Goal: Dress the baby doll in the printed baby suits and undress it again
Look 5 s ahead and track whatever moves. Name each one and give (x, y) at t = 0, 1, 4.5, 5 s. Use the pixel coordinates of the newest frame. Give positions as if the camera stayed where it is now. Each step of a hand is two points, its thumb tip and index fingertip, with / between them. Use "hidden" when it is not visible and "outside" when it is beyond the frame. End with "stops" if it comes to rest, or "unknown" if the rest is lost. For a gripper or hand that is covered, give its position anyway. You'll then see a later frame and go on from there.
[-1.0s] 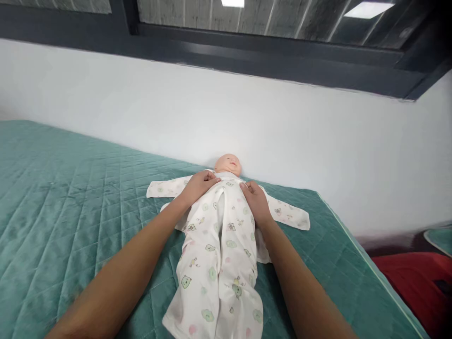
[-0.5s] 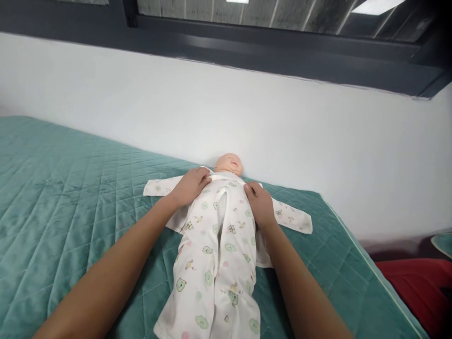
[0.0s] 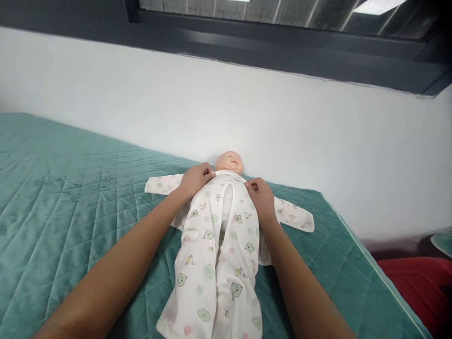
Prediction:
left hand: (214, 173)/(213, 176) (204, 201)/(206, 196) unknown
right hand: (248, 183)/(247, 187) (254, 205)/(251, 199) (244, 209)/(239, 204) (248, 204)/(246, 210)

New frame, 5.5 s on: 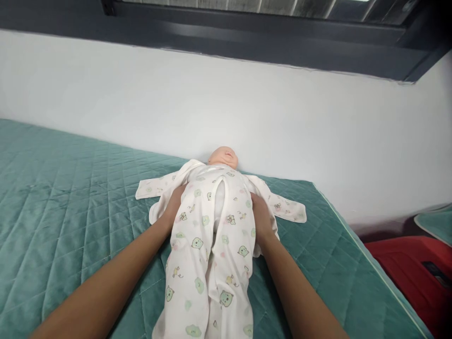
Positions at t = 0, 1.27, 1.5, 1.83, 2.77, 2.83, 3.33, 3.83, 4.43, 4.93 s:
white printed baby pants: (213, 247) (211, 250) (212, 260) (214, 271) (215, 328) (213, 323) (207, 299) outside (211, 281) (222, 274)
left hand: (195, 190)/(195, 194) (184, 209)/(190, 205) (165, 299)/(177, 274) outside/(176, 323) outside outside outside outside (190, 247)/(200, 237) (201, 243)/(206, 233)

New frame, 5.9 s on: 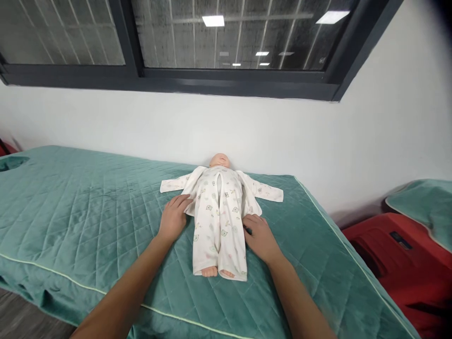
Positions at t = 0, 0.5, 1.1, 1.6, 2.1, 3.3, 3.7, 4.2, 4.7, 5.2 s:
left hand: (181, 210)/(194, 203) (165, 207)/(172, 200) (178, 196)/(174, 197) (167, 185)/(168, 191) (211, 177)/(210, 187) (217, 161)/(218, 164) (219, 166)/(222, 166) (218, 167)/(222, 164) stops
right hand: (242, 226)/(241, 231) (246, 216)/(245, 222) (253, 205)/(256, 209) (273, 194)/(274, 200) (228, 177)/(227, 182) (226, 162)/(225, 166) (222, 164)/(221, 165) (222, 166)/(221, 169) (222, 170)/(222, 168) (225, 165)/(224, 170)

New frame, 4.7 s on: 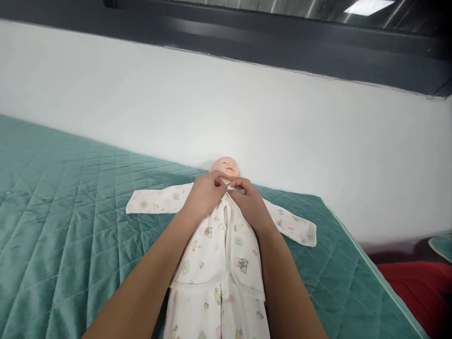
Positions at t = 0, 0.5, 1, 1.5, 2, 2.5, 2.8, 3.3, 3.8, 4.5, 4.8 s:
left hand: (224, 185)/(231, 179) (221, 187)/(231, 183) (223, 185)/(232, 183) (214, 185)/(225, 180) (217, 204)/(223, 200) (225, 205)/(225, 207) (229, 207)/(230, 212) (227, 208)/(228, 207) (226, 208)/(225, 206) (230, 211)/(225, 204) (228, 211)/(228, 203)
right hand: (231, 191)/(230, 186) (236, 184)/(233, 191) (238, 181)/(230, 186) (235, 200)/(228, 190) (232, 217)/(236, 214) (241, 210)/(235, 208) (236, 213)/(235, 210) (237, 210)/(232, 209) (231, 211)/(227, 204) (223, 221)/(226, 207) (222, 222)/(226, 206)

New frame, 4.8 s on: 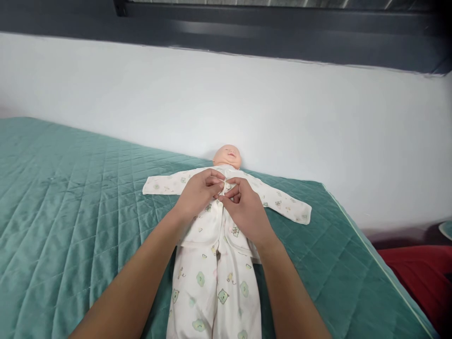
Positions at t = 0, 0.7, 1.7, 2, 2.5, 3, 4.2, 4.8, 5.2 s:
left hand: (226, 185)/(227, 180) (222, 186)/(224, 188) (227, 201)/(227, 202) (223, 204)/(221, 207) (225, 208)/(216, 207) (226, 211)/(219, 208) (220, 206)/(221, 202) (218, 208)/(222, 201) (209, 193)/(212, 188)
right hand: (222, 195)/(226, 184) (233, 204)/(237, 209) (231, 201)/(229, 202) (224, 205)/(225, 203) (217, 214)/(222, 205) (220, 214)/(221, 212) (222, 204)/(225, 209) (223, 205)/(223, 210) (241, 197)/(239, 197)

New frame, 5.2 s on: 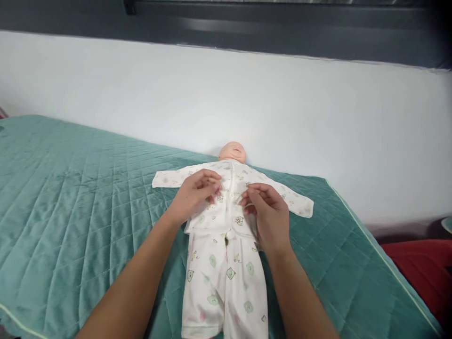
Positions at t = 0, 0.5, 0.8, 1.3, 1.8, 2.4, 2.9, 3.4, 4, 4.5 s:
white printed baby pants: (225, 284) (225, 284) (225, 284) (225, 284) (225, 284) (225, 284) (225, 284) (225, 284) (217, 296) (222, 292)
left hand: (220, 185)/(221, 181) (231, 192)/(240, 186) (232, 191)/(240, 177) (230, 188)/(237, 175) (224, 183)/(230, 169) (175, 185)/(166, 170) (162, 186)/(158, 177) (172, 277)/(176, 252) outside outside/(225, 338)
right hand: (249, 188)/(248, 189) (239, 194)/(243, 176) (237, 195)/(237, 179) (236, 192)/(235, 178) (266, 186)/(260, 181) (292, 204)/(300, 194) (303, 210)/(312, 201) (281, 284)/(285, 249) outside outside/(261, 326)

